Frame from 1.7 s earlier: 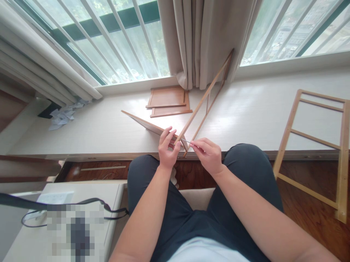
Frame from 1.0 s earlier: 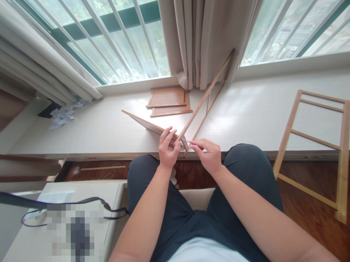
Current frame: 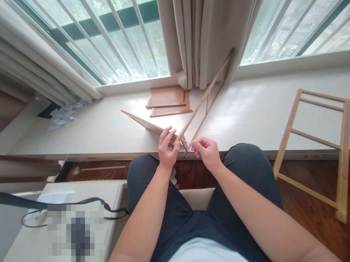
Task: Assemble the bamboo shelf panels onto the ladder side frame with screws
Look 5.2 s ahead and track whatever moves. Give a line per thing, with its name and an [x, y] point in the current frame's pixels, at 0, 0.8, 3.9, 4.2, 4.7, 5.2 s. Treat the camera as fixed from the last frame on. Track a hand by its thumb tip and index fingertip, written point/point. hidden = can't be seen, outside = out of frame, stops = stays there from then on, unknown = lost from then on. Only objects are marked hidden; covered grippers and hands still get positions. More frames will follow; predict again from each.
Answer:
left hand: [179, 141]/[175, 131] [178, 141]/[175, 130] [146, 135]/[143, 136] [144, 136]/[142, 137] [145, 135]/[141, 135] [145, 134]/[142, 134]

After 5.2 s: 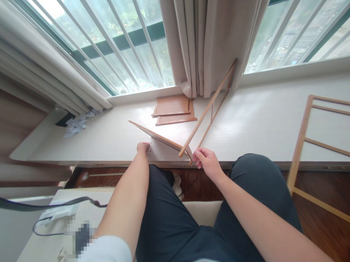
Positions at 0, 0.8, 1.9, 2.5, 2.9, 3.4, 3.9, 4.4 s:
small metal screwdriver: hidden hidden [185, 173] [188, 165] [190, 159] [195, 156] [195, 156] [195, 153]
small metal screw: [150, 143] [150, 144] [175, 171] [183, 170] [183, 156] [187, 152] stops
left hand: [151, 142]/[148, 142] [153, 148]/[149, 146] [173, 172]/[170, 170] [183, 170]/[181, 169] [184, 166]/[185, 163] [178, 161]/[175, 158] [181, 161]/[180, 156] [180, 161]/[179, 155]
right hand: [194, 151]/[195, 158] [197, 151]/[197, 157] [189, 172]/[188, 172] [188, 173]/[184, 173] [196, 162]/[195, 164] [198, 157]/[198, 160] [199, 158]/[198, 160] [199, 157]/[196, 156]

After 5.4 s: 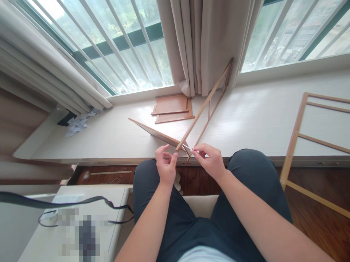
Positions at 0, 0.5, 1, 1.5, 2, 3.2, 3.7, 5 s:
right hand: [194, 152]/[192, 153] [194, 151]/[194, 153] [192, 151]/[192, 154] [192, 148]/[191, 152] [193, 150]/[194, 145] [192, 149]/[195, 148] [192, 149]/[195, 150] [191, 148]/[189, 157]

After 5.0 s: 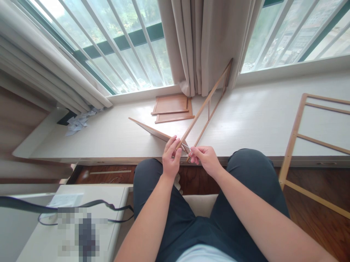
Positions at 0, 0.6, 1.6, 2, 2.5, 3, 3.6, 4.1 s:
right hand: [191, 148]/[189, 156] [191, 148]/[188, 155] [191, 150]/[191, 153] [191, 152]/[192, 154] [191, 150]/[191, 152] [191, 149]/[191, 150] [190, 149]/[193, 152] [189, 149]/[192, 156]

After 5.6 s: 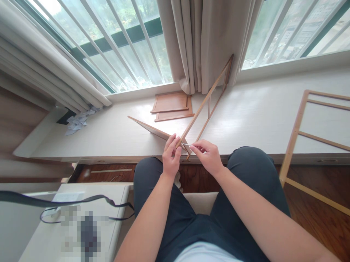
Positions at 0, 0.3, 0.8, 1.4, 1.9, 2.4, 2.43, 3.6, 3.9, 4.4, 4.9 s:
left hand: [179, 148]/[179, 138] [180, 149]/[179, 138] [180, 148]/[179, 138] [180, 148]/[179, 138] [180, 148]/[179, 138] [180, 148]/[178, 138] [180, 148]/[178, 138] [176, 147]/[182, 151] stops

